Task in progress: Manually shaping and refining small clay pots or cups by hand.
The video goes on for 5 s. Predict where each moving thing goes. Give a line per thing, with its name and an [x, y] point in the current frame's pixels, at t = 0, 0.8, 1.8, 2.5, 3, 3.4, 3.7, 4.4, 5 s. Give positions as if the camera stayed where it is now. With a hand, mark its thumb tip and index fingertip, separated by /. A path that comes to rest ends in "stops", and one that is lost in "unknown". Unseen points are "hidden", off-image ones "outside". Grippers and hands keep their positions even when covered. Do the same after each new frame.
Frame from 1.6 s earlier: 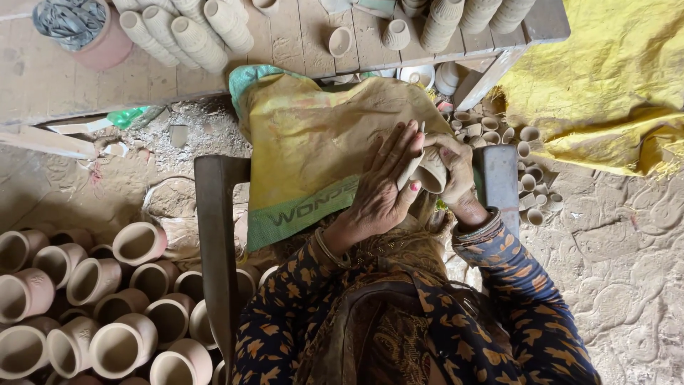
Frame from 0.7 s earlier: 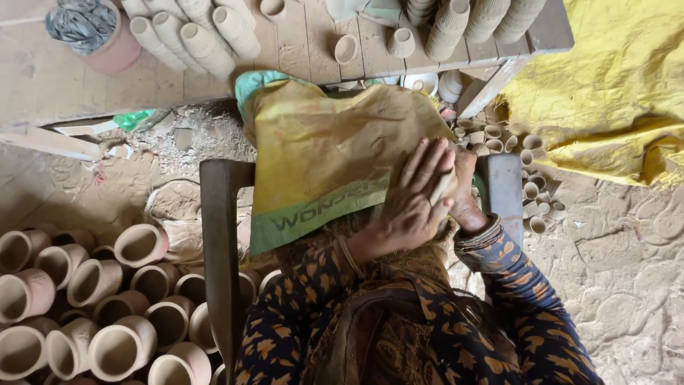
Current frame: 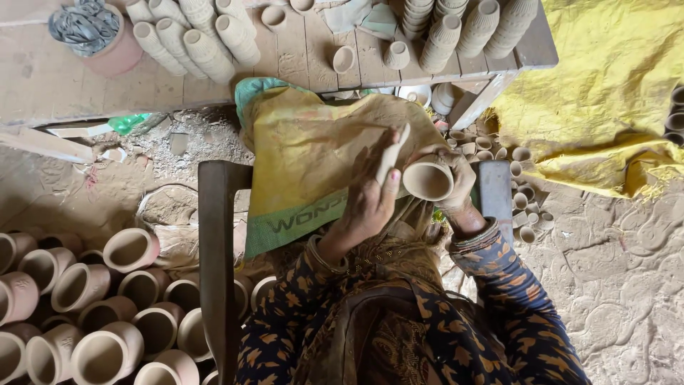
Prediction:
small clay cup: [427, 180] [427, 181] [433, 174] [439, 173] [447, 177] [430, 176] [421, 184] [418, 175] [434, 172]
folded piece of sandpaper: [392, 155] [410, 176] [428, 177] [439, 190] [438, 190] [412, 176] [395, 161] [406, 170] [426, 179]
left hand: [389, 169]/[390, 136] [412, 179]/[417, 163] [435, 178]/[432, 170] [426, 182]/[437, 171] [438, 198]/[446, 182] [424, 184]/[431, 165] [418, 192]/[424, 180] [419, 178]/[426, 171] [426, 180]/[431, 174]
right hand: [414, 175]/[426, 152] [433, 160]/[425, 165] [443, 154]/[435, 147] [440, 151]/[431, 149] [444, 165]/[454, 150] [438, 157]/[428, 147] [428, 164]/[423, 159] [428, 156]/[413, 157] [445, 147]/[428, 148]

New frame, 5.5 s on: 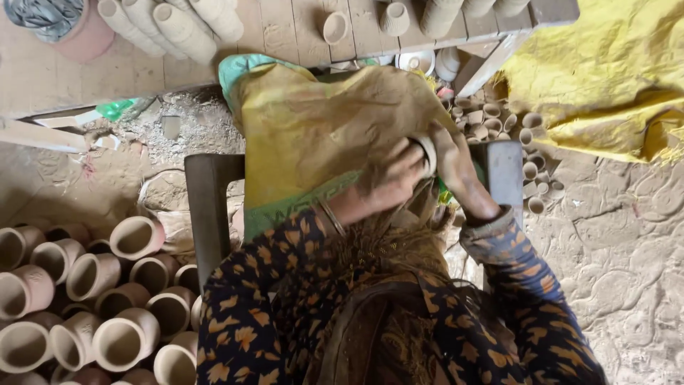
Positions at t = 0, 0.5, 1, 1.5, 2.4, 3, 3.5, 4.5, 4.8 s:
small clay cup: [424, 156] [451, 156] [453, 141] [418, 103] [392, 88] [398, 75] [411, 70] [422, 89] [406, 74]
folded piece of sandpaper: [420, 158] [421, 146] [333, 146] [346, 111] [374, 73] [376, 82] [381, 71] [403, 91] [367, 77]
left hand: [421, 165]/[429, 160] [423, 157]/[430, 146] [335, 135]/[332, 112] [333, 100]/[347, 89] [364, 79]/[386, 61] [359, 66]/[382, 53] [362, 66]/[380, 53] [400, 88]/[404, 56] [358, 70]/[375, 56]
right hand: [439, 123]/[422, 140] [428, 151]/[436, 137] [484, 118]/[450, 115] [415, 129]/[419, 101] [385, 111]/[405, 61] [378, 106]/[413, 48] [404, 97]/[401, 75] [414, 113]/[412, 101] [398, 104]/[397, 85]

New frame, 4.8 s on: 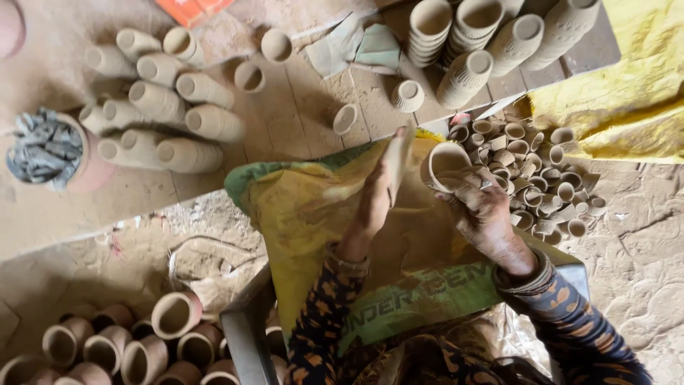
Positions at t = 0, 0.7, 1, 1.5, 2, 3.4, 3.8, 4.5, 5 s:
small clay cup: [447, 167] [449, 182] [466, 178] [460, 192] [443, 199] [468, 190] [498, 199] [444, 148] [449, 72]
folded piece of sandpaper: [398, 163] [420, 171] [434, 191] [438, 167] [420, 157] [388, 185] [393, 184] [297, 159] [314, 159]
left hand: [387, 161]/[403, 132] [400, 174]/[429, 145] [434, 202]/[438, 161] [436, 186]/[442, 141] [418, 182]/[429, 136] [366, 179]/[380, 152] [378, 199]/[387, 164] [269, 154]/[287, 135] [288, 151]/[305, 140]
right hand: [439, 199]/[438, 184] [434, 207]/[470, 159] [442, 200]/[482, 156] [446, 207]/[475, 164] [442, 213]/[460, 173] [510, 175]/[442, 169] [519, 159]/[466, 190] [451, 160]/[451, 136] [436, 98]/[468, 61]

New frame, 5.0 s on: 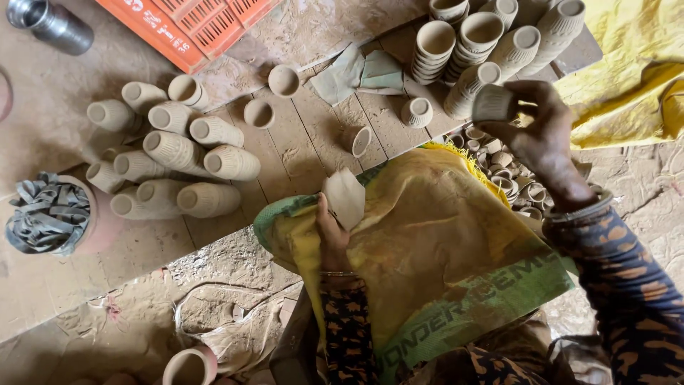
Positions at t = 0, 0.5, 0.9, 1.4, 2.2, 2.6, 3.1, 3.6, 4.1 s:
small clay cup: [494, 105] [409, 99] [432, 98] stops
folded piece of sandpaper: [344, 198] [343, 196] [359, 193] [363, 193] [354, 185] stops
small clay cup: [358, 141] [358, 141] [358, 141] [380, 127] [435, 131] [437, 131] [455, 125] [481, 139] [488, 158]
left hand: [318, 194]/[331, 180] [321, 194]/[333, 182] [333, 192]/[346, 181] [337, 191]/[349, 179] [328, 179]/[341, 169] stops
right hand: [478, 129]/[504, 90] [409, 114]/[411, 89] [383, 123]/[391, 110] [391, 121]/[382, 119] [461, 105]/[438, 102] [471, 109]/[460, 111] [494, 99]/[454, 102] [512, 112]/[461, 126] [500, 113]/[469, 141]

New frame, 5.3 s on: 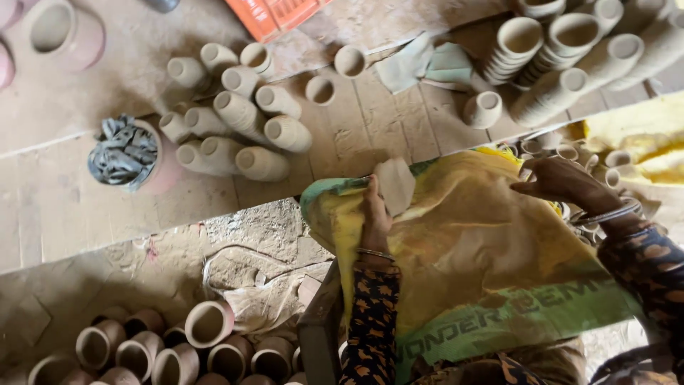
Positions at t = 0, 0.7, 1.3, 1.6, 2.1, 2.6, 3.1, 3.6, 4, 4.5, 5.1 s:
folded piece of sandpaper: [394, 186] [407, 191] [402, 185] [397, 187] [400, 189] [418, 197] [410, 189] [405, 186] [385, 182] [379, 179] [542, 297]
small clay cup: [349, 62] [354, 68] [440, 121] [478, 132] [590, 153] [682, 170] stops
small clay cup: [320, 91] [320, 91] [320, 91] [320, 91] [320, 91] [320, 91] [327, 98] [390, 129] [485, 153] [627, 258] [527, 271]
left hand: [371, 179]/[384, 170] [380, 182]/[394, 177] [379, 174]/[391, 167] [374, 176]/[387, 168] [376, 181]/[391, 173] [390, 181]/[398, 173] [387, 180]/[400, 169] [382, 175]/[394, 167] [363, 173]/[375, 163] [361, 173]/[369, 156] [540, 315]/[574, 281]
right hand: [514, 190]/[523, 176] [363, 116]/[359, 91] [473, 131]/[456, 120] [522, 151]/[497, 143] [604, 166]/[605, 154] [384, 175]/[383, 151] [351, 103]/[353, 105] [431, 117]/[404, 123] [533, 111]/[458, 123] [629, 168]/[538, 214] [514, 198]/[480, 194]

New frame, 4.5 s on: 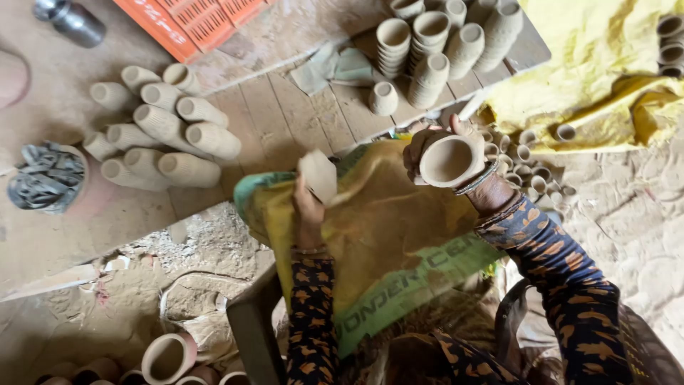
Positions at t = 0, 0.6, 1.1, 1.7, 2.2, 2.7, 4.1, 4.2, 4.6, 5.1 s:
folded piece of sandpaper: [318, 176] [418, 215] [409, 241] [419, 272] [373, 208] [373, 202] [388, 219] [387, 221] [400, 219] [410, 217]
small clay cup: [449, 160] [419, 207] [416, 234] [392, 236] [375, 237] [380, 234] [394, 252] [396, 247] [427, 242] [428, 229]
left hand: [300, 172]/[307, 159] [425, 232]/[433, 194] [437, 259]/[429, 220] [433, 278]/[440, 260] [351, 208]/[363, 192] [355, 207]/[364, 184] [374, 206]/[391, 194] [376, 206]/[393, 194] [403, 226]/[385, 193] [415, 216]/[412, 190]
right hand: [461, 111]/[419, 162] [412, 160]/[389, 164] [396, 200]/[386, 194] [389, 227]/[384, 221] [408, 254]/[425, 199] [451, 304]/[503, 229] [391, 232]/[403, 202] [392, 233]/[394, 203] [411, 224]/[404, 208] [414, 207]/[409, 197]

